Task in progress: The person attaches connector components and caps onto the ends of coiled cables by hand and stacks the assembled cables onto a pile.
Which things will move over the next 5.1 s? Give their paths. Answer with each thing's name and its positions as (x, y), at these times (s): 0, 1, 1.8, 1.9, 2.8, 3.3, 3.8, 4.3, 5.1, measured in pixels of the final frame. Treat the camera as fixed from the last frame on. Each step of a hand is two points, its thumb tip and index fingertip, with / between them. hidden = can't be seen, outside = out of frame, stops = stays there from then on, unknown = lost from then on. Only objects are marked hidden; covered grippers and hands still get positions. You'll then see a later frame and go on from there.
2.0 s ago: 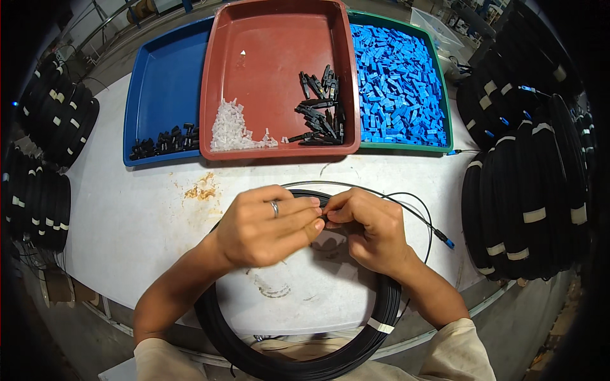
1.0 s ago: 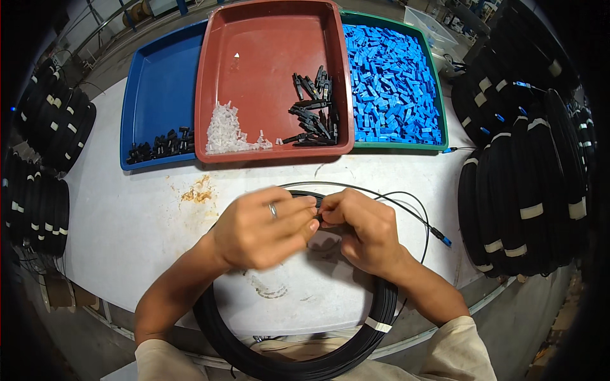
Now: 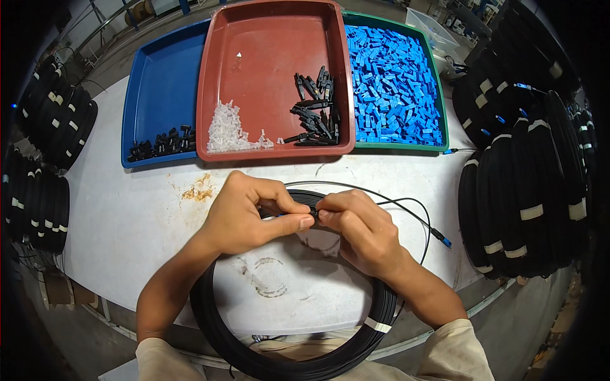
left hand: (302, 228)/(301, 216) (304, 222)/(302, 220) (311, 226)/(306, 223) (311, 224)/(307, 225) (306, 218)/(303, 220) (307, 225)/(299, 229) (308, 227)/(299, 233) (309, 227)/(303, 226) (307, 225)/(303, 226)

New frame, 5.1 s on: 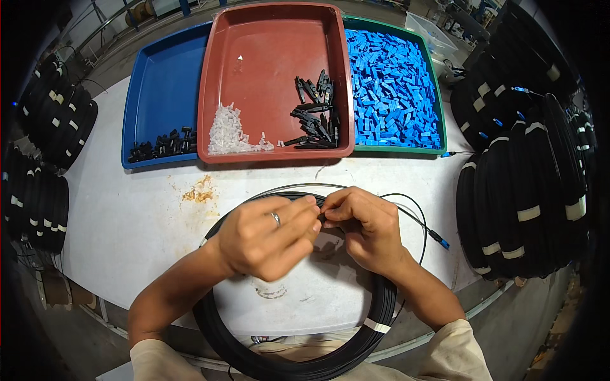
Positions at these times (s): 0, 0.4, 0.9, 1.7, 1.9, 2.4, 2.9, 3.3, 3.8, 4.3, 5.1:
blue and black cable connector: (321, 216) (320, 217) (319, 214) (323, 217) (319, 211) (319, 219) (325, 219) (318, 215) (321, 217) (307, 212) (330, 172)
left hand: (308, 227)/(304, 228) (309, 224)/(308, 223) (310, 226)/(301, 227) (309, 228)/(301, 231) (306, 223)/(304, 221) (311, 227)/(302, 228) (313, 228)/(295, 237) (305, 220)/(300, 225) (308, 230)/(292, 241) (308, 219)/(287, 147) (279, 206)/(252, 134)
right hand: (341, 226)/(338, 218) (337, 227)/(337, 221) (332, 224)/(333, 216) (339, 225)/(335, 217) (336, 221)/(333, 210) (338, 233)/(334, 224) (342, 233)/(338, 221) (335, 220)/(336, 213) (339, 234)/(335, 222) (331, 206)/(350, 177) (352, 182)/(357, 167)

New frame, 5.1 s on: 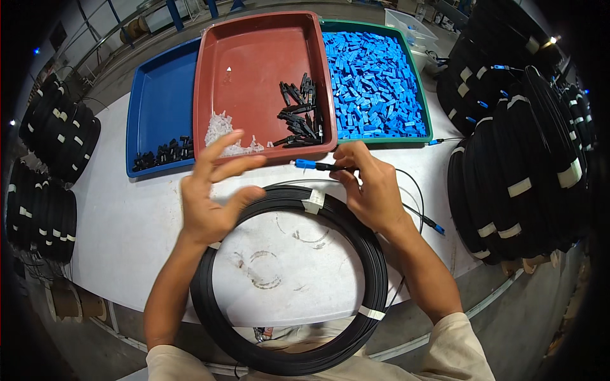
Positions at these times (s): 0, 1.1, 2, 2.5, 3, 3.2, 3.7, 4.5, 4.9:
black cable coil with blue connectors: (290, 280) (228, 260) (292, 287) (296, 287) (295, 284) (277, 287) (288, 286) stops
left hand: (266, 197)/(238, 135) outside/(130, 305) (274, 356)/(281, 372) (270, 358)/(284, 366) (272, 348)/(293, 357) (263, 364)/(261, 372) (238, 240)/(236, 197) (226, 237)/(217, 178) (234, 236)/(233, 184)
right hand: (337, 174)/(339, 158) (311, 182)/(321, 128) (367, 257)/(364, 218) (456, 291)/(398, 238) (387, 181)/(377, 143) (322, 186)/(312, 180) (294, 178)/(281, 173) (277, 162)/(283, 151) (364, 189)/(346, 180)

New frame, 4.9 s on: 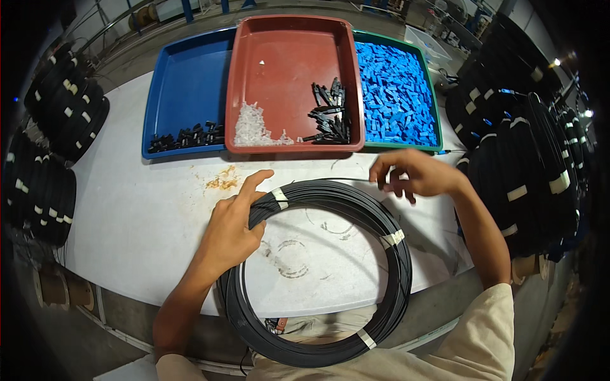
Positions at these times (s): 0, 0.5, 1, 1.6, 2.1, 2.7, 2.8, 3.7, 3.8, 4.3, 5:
black cable coil with blue connectors: (315, 273) (320, 268) (326, 262) (511, 266) (572, 153) (555, 155) (553, 152) (531, 148) (541, 146) (553, 151) (557, 154)
left hand: (261, 225)/(267, 172) (258, 247)/(260, 194) (250, 266)/(236, 204) (441, 217)/(415, 75) (549, 79)/(538, 47) (535, 92)/(528, 63) (535, 88)/(527, 57) (552, 89)/(546, 68) (542, 85)/(542, 75) (542, 77)/(542, 80) (541, 74)/(543, 79)
right hand: (387, 187)/(372, 178) (402, 280)/(406, 240) (368, 305)/(398, 268) (520, 318)/(555, 270) unknown

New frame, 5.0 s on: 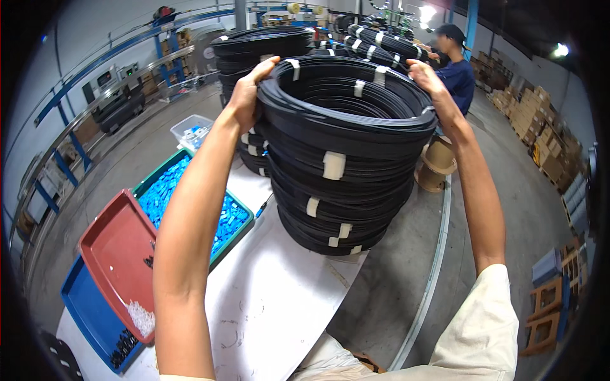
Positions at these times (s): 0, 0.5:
black cable coil with blue connectors: (346, 101) (370, 113)
left hand: (267, 63)/(280, 59) (305, 67)/(304, 73)
right hand: (413, 66)/(406, 62) (419, 120)/(413, 108)

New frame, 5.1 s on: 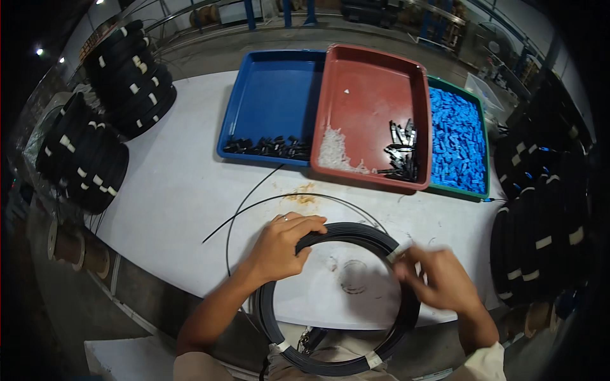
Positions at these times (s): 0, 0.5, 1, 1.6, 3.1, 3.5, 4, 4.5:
black cable coil with bare ends: (337, 298) (337, 298) (341, 297) (343, 299) (346, 297) (349, 301) (349, 292) (365, 297)
left hand: (307, 249)/(320, 233) (312, 247)/(305, 231) (223, 263)/(218, 256) (206, 266)/(198, 257) (307, 248)/(313, 231) (360, 240)/(374, 230) (387, 242)/(404, 235) (399, 243)/(398, 233)
right hand: (396, 274)/(402, 266) (349, 211)/(351, 203) (373, 189)/(370, 177) (383, 179)/(383, 166) (298, 149)/(300, 139) (342, 154)/(343, 148) (408, 185)/(404, 178) (393, 185)/(391, 179)

